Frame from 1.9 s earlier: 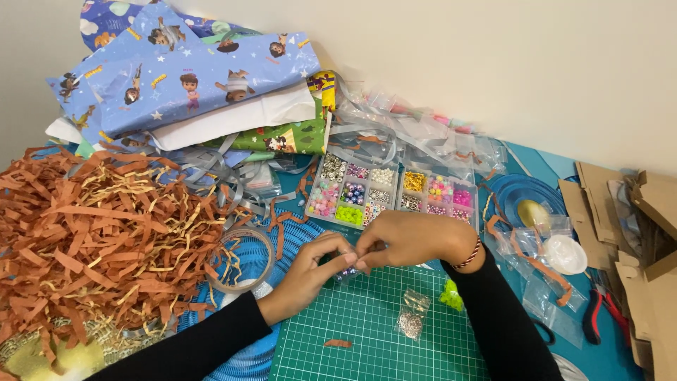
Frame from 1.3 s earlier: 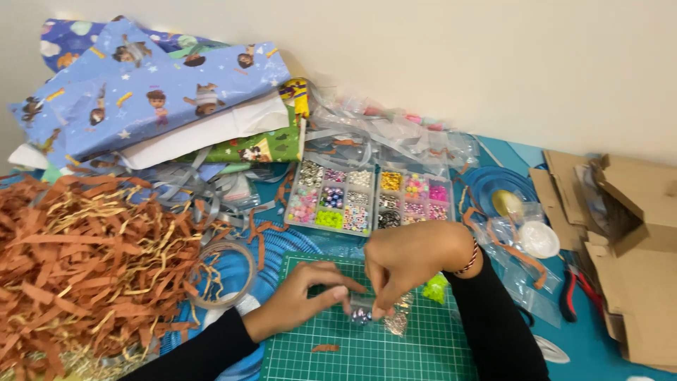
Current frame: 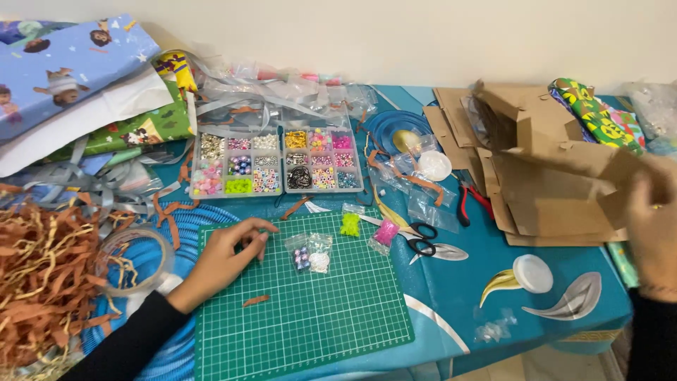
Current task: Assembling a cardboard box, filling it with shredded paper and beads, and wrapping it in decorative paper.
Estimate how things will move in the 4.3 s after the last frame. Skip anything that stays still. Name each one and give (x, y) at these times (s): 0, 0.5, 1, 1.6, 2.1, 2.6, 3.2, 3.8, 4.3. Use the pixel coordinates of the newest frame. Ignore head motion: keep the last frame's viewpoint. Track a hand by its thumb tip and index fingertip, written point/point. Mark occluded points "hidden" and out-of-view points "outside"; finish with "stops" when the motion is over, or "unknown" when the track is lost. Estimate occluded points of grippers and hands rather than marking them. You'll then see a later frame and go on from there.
brown folding cardboard box: (577, 161) (498, 195) (231, 313) (221, 293) (217, 264) (258, 197) (265, 191) (272, 191) (282, 197)
left hand: (265, 236)/(278, 231) (225, 215)/(258, 208) (227, 222)/(221, 184) (300, 322)/(290, 297) (307, 301)/(291, 317) (326, 251)/(309, 280) (320, 256)/(310, 282) (329, 270)/(321, 282) (324, 264)/(318, 276)

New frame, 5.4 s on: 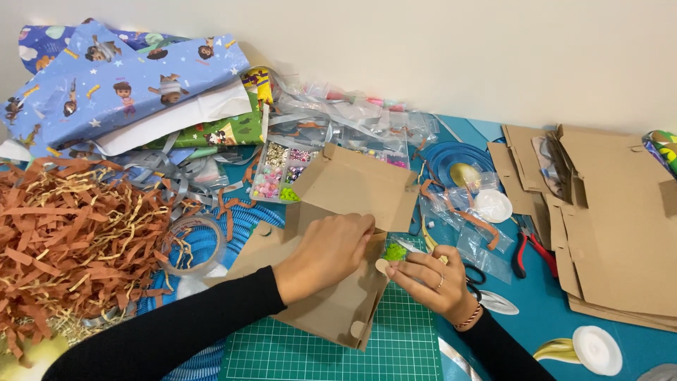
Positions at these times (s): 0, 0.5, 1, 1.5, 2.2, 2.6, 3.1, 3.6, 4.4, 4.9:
brown folding cardboard box: (338, 243) (337, 248) (331, 253) (330, 255) (296, 264) (244, 279) (257, 295) (249, 285) (250, 284) (249, 300)
left hand: (367, 234)/(364, 236) (361, 239)/(361, 241) (376, 265)/(368, 273) (364, 277)/(359, 276) (258, 245)/(251, 256) (230, 317)/(201, 287) outside/(253, 366) (318, 347)/(333, 321) (297, 364)/(345, 326) (312, 367)/(353, 331)
right hand: (392, 268)/(391, 268) (406, 256)/(406, 259) (384, 273)/(385, 270) (391, 270)/(391, 265) (381, 253)/(350, 251) outside (323, 371)/outside outside/(324, 380) (348, 361)/(348, 359) (352, 356)/(352, 351)

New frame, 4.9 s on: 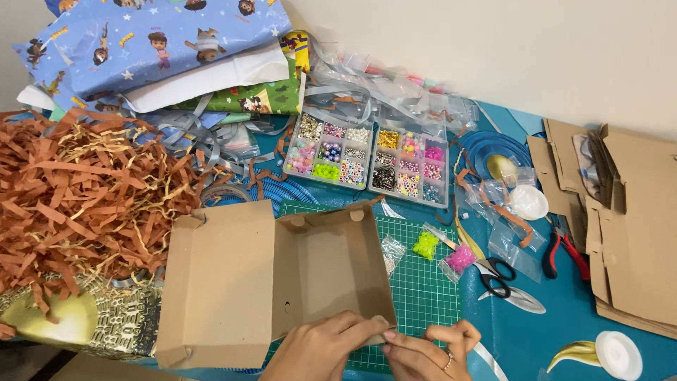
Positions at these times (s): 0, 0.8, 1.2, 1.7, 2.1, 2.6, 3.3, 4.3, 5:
brown folding cardboard box: (278, 280) (277, 283) (288, 286) (301, 291) (299, 290) (305, 287) (341, 263) (298, 264) (288, 258)
left hand: (339, 353)/(383, 322) (288, 352)/(285, 337) (317, 332)/(308, 341) (334, 333)/(334, 333) (332, 353)/(345, 329) (339, 350)/(340, 352) (309, 347)/(316, 349) (344, 278)/(337, 273) (343, 294)/(332, 291)
right hand: (381, 347)/(382, 343) (355, 342)/(349, 330) (321, 354)/(327, 360) (335, 350)/(336, 356) (339, 339)/(344, 341) (338, 343)/(340, 332) (400, 342)/(392, 323) (365, 292)/(373, 271) (359, 296)/(368, 286)

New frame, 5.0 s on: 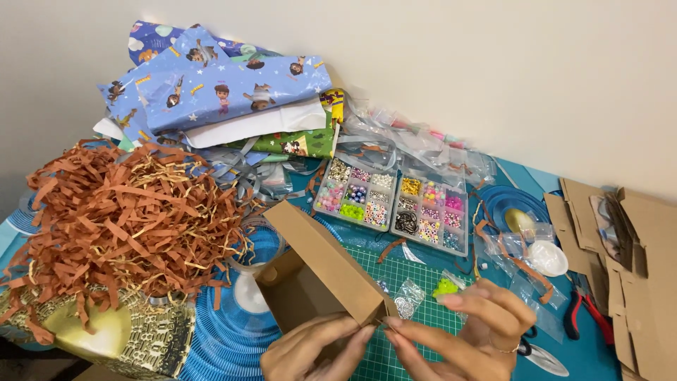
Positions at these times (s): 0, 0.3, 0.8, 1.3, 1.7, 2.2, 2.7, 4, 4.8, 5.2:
brown folding cardboard box: (323, 286) (318, 287) (316, 294) (346, 297) (383, 318) (417, 319) (410, 303) (394, 266) (376, 273) (352, 275)
left hand: (371, 325)/(362, 321) (379, 338)/(372, 329) (371, 356)/(390, 343) (290, 313)/(228, 308) (320, 306)/(311, 302) (353, 333)/(350, 316) (340, 317)/(345, 311) (348, 314)/(335, 301) (324, 278)/(313, 237) (205, 205)/(214, 185)
right hand: (386, 328)/(396, 319) (390, 332)/(401, 333) (380, 344)/(396, 330) (431, 273)/(432, 241) (368, 356)/(393, 356) (365, 330)/(376, 320) (365, 319)/(374, 322) (360, 312)/(356, 299) (373, 313)/(368, 283) (387, 275)/(371, 266)

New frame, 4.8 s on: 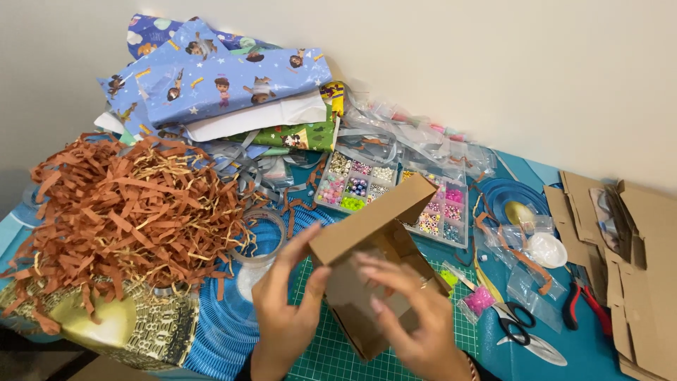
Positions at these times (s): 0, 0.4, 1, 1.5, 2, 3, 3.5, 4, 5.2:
brown folding cardboard box: (376, 265) (354, 265) (353, 260) stops
handful of orange shredded paper: hidden hidden (178, 211) (145, 199) (164, 177) (328, 284) (338, 301) (342, 302) (353, 304)
left hand: (325, 268)/(313, 228) (207, 197)/(216, 177) (82, 250)/(99, 227) (179, 217)/(115, 161) (135, 191)/(133, 184) (125, 203)/(129, 165) (123, 205)/(126, 165) (213, 270)/(205, 234) (335, 343)/(354, 310)
right hand: (372, 302)/(367, 273) (386, 266)/(370, 257) (189, 257)/(168, 219) (153, 202)/(123, 170) (210, 164)/(192, 141) (372, 300)/(353, 274) (391, 306)/(369, 284) (374, 322)/(334, 302) (386, 326)/(367, 305)

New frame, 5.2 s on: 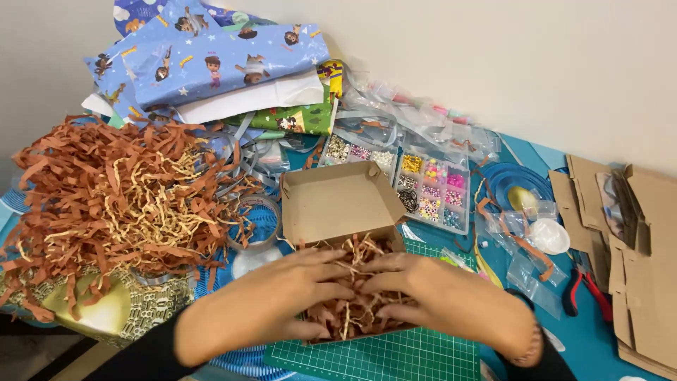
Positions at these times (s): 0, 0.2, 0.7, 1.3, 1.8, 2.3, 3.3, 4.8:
handful of orange shredded paper: (349, 291) (346, 287) (347, 290) (357, 290) (354, 287) (356, 291) (358, 292) (372, 296)
small bag of neon green beads: (449, 260) (449, 260) (449, 260) (449, 260) (449, 260) (449, 260) (449, 260) (461, 253)
left hand: (330, 330)/(350, 297) (276, 284)/(280, 265) (317, 280)/(313, 265) (328, 296)/(350, 274) (257, 267)/(321, 237) (299, 248)/(297, 252) (337, 300)/(345, 288) (353, 302)/(366, 269)
right hand: (382, 313)/(363, 292) (411, 292)/(419, 281) (377, 288)/(374, 279) (393, 294)/(408, 307) (396, 300)/(417, 310) (388, 281)/(388, 275) (381, 307)/(349, 277) (456, 268)/(468, 251)

